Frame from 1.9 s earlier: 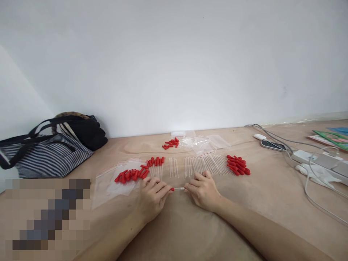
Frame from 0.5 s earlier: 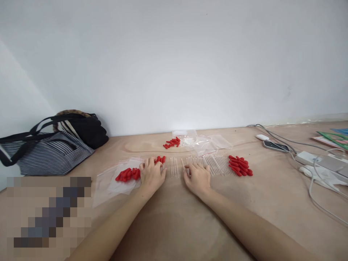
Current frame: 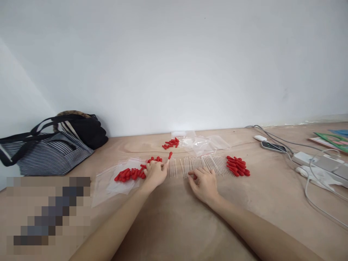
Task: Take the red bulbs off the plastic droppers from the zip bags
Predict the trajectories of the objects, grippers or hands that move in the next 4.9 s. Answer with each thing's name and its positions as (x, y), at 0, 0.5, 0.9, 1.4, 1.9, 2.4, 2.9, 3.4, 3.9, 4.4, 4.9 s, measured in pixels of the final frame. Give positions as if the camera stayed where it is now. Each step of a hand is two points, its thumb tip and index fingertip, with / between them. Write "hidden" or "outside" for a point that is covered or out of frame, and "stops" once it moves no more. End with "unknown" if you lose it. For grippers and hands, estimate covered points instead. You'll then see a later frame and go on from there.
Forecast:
red rubber bulb: (170, 155) (173, 165) (173, 189) (169, 189) (121, 168) (123, 172) hidden hidden hidden hidden hidden
clear dropper tube: (167, 164) (178, 175) (180, 190) (177, 189) (180, 164) hidden hidden hidden hidden hidden hidden
red rubber bulb: (158, 159) (158, 159) (158, 159) (158, 159) (158, 159) (158, 159) (158, 159) (164, 157) (175, 170) (193, 192) (242, 158)
clear dropper tube: (158, 171) (158, 171) (158, 171) (158, 171) (158, 171) (158, 171) (158, 171) (161, 168) (183, 196) (187, 195) (174, 172)
left hand: (167, 164)/(166, 170) (174, 178)/(172, 172) (174, 190)/(175, 190) (166, 185)/(167, 191) (123, 168)/(124, 164) (132, 166)/(130, 165) (163, 163)/(157, 166) (166, 162)/(162, 166) (185, 198)/(180, 206) (185, 195)/(184, 209) (176, 164)/(175, 170)
right hand: (190, 175)/(189, 177) (180, 182)/(180, 192) (184, 190)/(183, 192) (184, 186)/(186, 189) (183, 164)/(183, 163) (183, 164)/(185, 163) (200, 180)/(199, 183) (200, 179)/(199, 182) (191, 193)/(184, 191) (197, 189)/(192, 189) (238, 157)/(241, 158)

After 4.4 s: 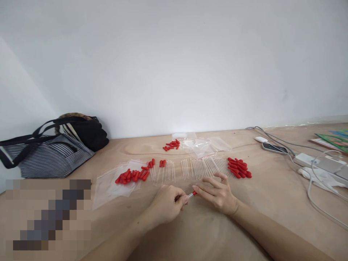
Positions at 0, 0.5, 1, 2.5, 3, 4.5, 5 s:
red rubber bulb: (195, 193) (244, 159) (255, 169) (255, 171) (255, 171) hidden hidden
clear dropper tube: (189, 196) (175, 173) (178, 174) hidden hidden hidden hidden
red rubber bulb: (164, 163) hidden hidden (190, 183) (194, 191) (252, 169) hidden
clear dropper tube: (164, 175) hidden hidden (184, 186) (188, 192) (167, 168) hidden
left hand: (187, 196)/(185, 211) (177, 165)/(176, 171) (179, 166)/(180, 169) (179, 188)/(180, 191) (184, 192)/(185, 197) (167, 161)/(168, 160) (150, 167)/(148, 169)
right hand: (198, 190)/(194, 190) (239, 158)/(242, 159) (252, 164)/(253, 168) (196, 189)/(193, 182) (200, 188)/(196, 186) (251, 165)/(253, 170) (240, 158)/(241, 161)

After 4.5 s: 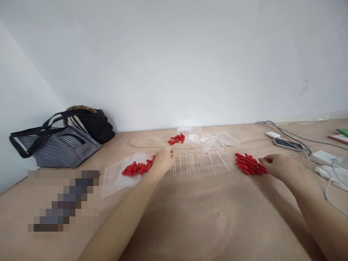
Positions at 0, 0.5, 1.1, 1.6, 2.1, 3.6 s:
red rubber bulb: (163, 158) (163, 158) (166, 156) (184, 157) (176, 182) (144, 164)
clear dropper tube: (162, 169) (162, 169) (164, 168) (186, 172) (183, 181) (186, 162)
left hand: (172, 155)/(173, 154) (155, 160)/(153, 162) (169, 159)/(163, 163) (188, 165)/(187, 170) (175, 179)/(175, 181) (149, 160)/(149, 161)
right hand: (260, 162)/(262, 167) (249, 154)/(249, 157) (235, 161)/(234, 163) (184, 175)/(181, 181) (189, 179)/(189, 181) (189, 165)/(188, 168)

